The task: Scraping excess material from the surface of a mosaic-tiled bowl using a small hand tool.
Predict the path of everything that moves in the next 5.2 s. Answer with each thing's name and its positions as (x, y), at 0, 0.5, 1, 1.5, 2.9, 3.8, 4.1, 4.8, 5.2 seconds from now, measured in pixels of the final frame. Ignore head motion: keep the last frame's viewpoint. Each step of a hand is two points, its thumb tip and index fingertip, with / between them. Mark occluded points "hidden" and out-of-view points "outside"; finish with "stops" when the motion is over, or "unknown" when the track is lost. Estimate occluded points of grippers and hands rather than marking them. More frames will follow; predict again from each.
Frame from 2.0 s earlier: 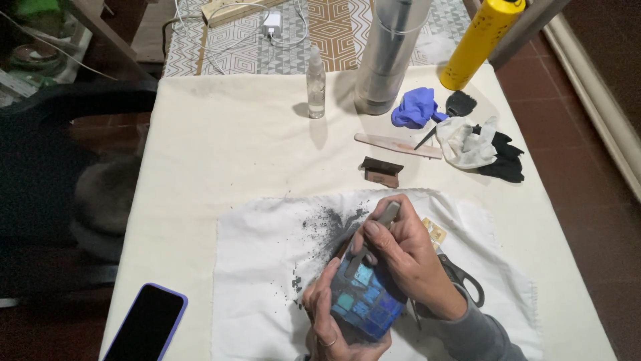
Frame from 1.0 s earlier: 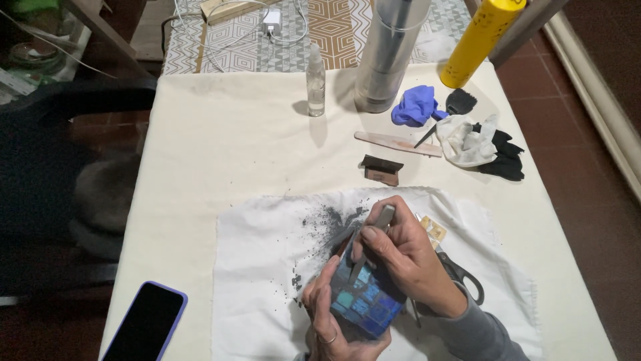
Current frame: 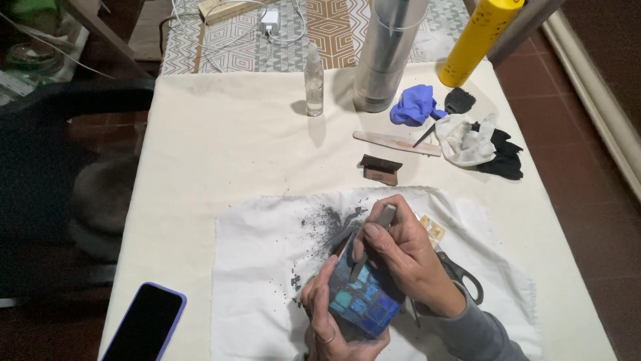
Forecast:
blue mosaic-tiled bowl: (364, 288) (364, 287) (364, 288) (364, 289) (363, 286) (362, 285) (363, 285) (370, 285) (353, 276)
flat metal scraping tool: (374, 239) (377, 235) (370, 245) (369, 246) (370, 248) (371, 250) (371, 247) (439, 222) (476, 248)
left hand: (378, 308)/(324, 281) (380, 310)/(324, 282) (381, 309)/(325, 283) (380, 311)/(327, 283) (380, 314)/(328, 282) (378, 308)/(326, 281) (380, 309)/(327, 280) (391, 318)/(329, 266) (379, 309)/(364, 260)
right hand: (369, 228)/(370, 221) (372, 220)/(371, 219) (361, 238)/(363, 230) (364, 238)/(368, 226) (361, 240)/(363, 233) (362, 247)/(364, 233) (361, 239)/(362, 228) (438, 210)/(434, 197) (476, 237)/(469, 224)

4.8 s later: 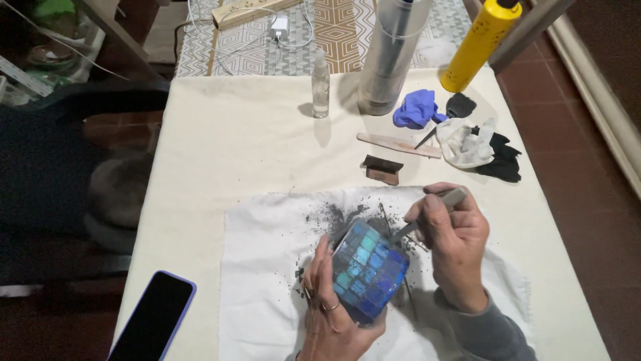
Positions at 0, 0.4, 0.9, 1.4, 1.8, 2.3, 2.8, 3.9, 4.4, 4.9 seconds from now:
blue mosaic-tiled bowl: (367, 273) (350, 263) (355, 281) (363, 287) (355, 276) (347, 274) (345, 271) (339, 267) (340, 264) (345, 268)
flat metal scraping tool: (431, 213) (466, 239) (460, 239) (405, 238) (404, 261) (384, 318) (369, 306) (364, 303) (359, 298) (367, 303)
left hand: (386, 306)/(327, 253) (375, 297)/(359, 245) (366, 308)/(316, 264) (387, 316)/(319, 283) (383, 306)/(314, 272) (337, 301)/(332, 269) (347, 306)/(322, 271) (347, 294)/(316, 262) (346, 299)/(316, 261) (353, 298)/(322, 261)
right hand: (430, 201)/(427, 190) (466, 227)/(460, 216) (466, 238)/(445, 225) (412, 230)/(420, 213) (397, 268)/(392, 250) (393, 333)/(394, 330) (372, 313)/(362, 308) (380, 304)/(369, 309) (365, 319)/(362, 317) (370, 316)/(378, 319)

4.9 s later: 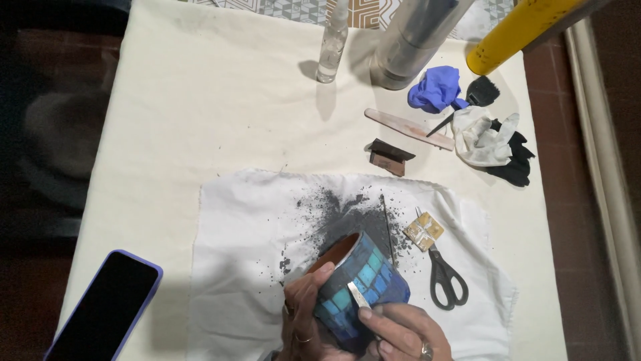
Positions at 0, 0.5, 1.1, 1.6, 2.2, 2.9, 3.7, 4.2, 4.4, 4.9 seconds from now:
flat metal scraping tool: (372, 321) (376, 326) (372, 323) (370, 324) (381, 322) (389, 325) (382, 314) (408, 309) (405, 308) (405, 305)
left hand: (365, 325)/(330, 277) (359, 320)/(327, 281) (357, 327)/(331, 282) (351, 323)/(332, 278) (354, 344)/(333, 282) (378, 332)/(327, 283) (376, 319)/(329, 282) (375, 309)/(320, 286) (369, 317)/(319, 288) (368, 317)/(323, 286)
right hand: (374, 336)/(385, 341) (394, 336)/(371, 331) (383, 336)/(379, 323) (385, 336)/(380, 315) (391, 333)/(393, 313) (392, 337)/(400, 328) (381, 335)/(398, 332) (408, 319)/(425, 318) (401, 318)/(415, 314) (400, 315)/(411, 311)

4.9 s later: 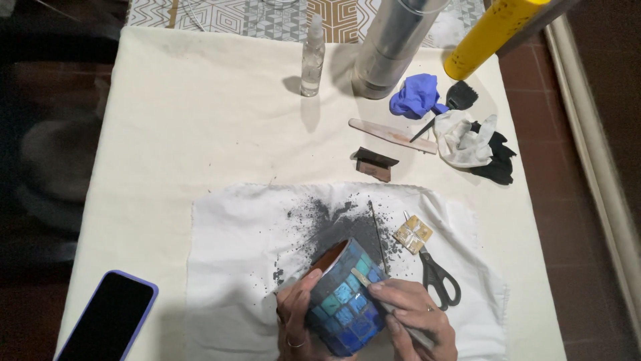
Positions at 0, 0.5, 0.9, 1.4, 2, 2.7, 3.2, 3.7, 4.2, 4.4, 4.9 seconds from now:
blue mosaic-tiled bowl: (344, 297) (344, 300) (356, 295) (353, 302) (345, 295) stops
flat metal scraping tool: (392, 308) (414, 308) (428, 267) (436, 259) (378, 223) (373, 223) (373, 225) (374, 228) (376, 229) stops
left hand: (359, 322)/(310, 294) (360, 320)/(295, 294) (371, 328)/(292, 283) (386, 322)/(314, 310) (350, 317)/(333, 294) (324, 300)/(302, 289) (322, 299)/(302, 285) (334, 306)/(335, 293) (363, 321)/(333, 293) (350, 303)/(332, 293) (360, 322)/(330, 290)
right hand: (388, 318)/(397, 313) (404, 308)/(424, 302) (434, 267)/(449, 242) (443, 263)/(453, 241) (380, 213)/(390, 183) (370, 215)/(380, 187) (371, 216)/(383, 190) (371, 223)/(384, 193) (370, 230)/(390, 197) (372, 230)/(391, 196) (376, 227)/(395, 197)

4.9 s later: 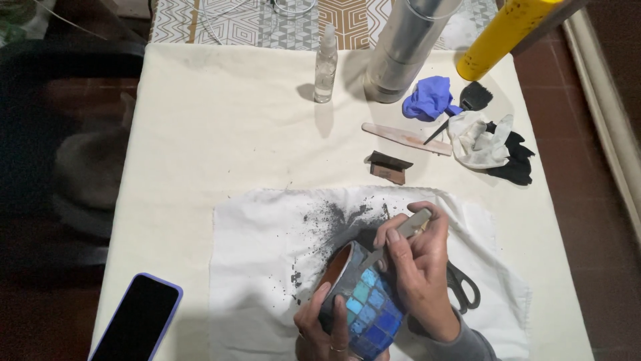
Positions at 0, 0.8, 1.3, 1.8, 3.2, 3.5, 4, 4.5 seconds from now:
right hand: (391, 234)/(410, 204) (383, 234)/(401, 203) (391, 232)/(410, 205) (378, 240)/(396, 211) (387, 234)/(407, 210) (390, 234)/(407, 208) (386, 233)/(398, 206) (384, 232)/(392, 202)

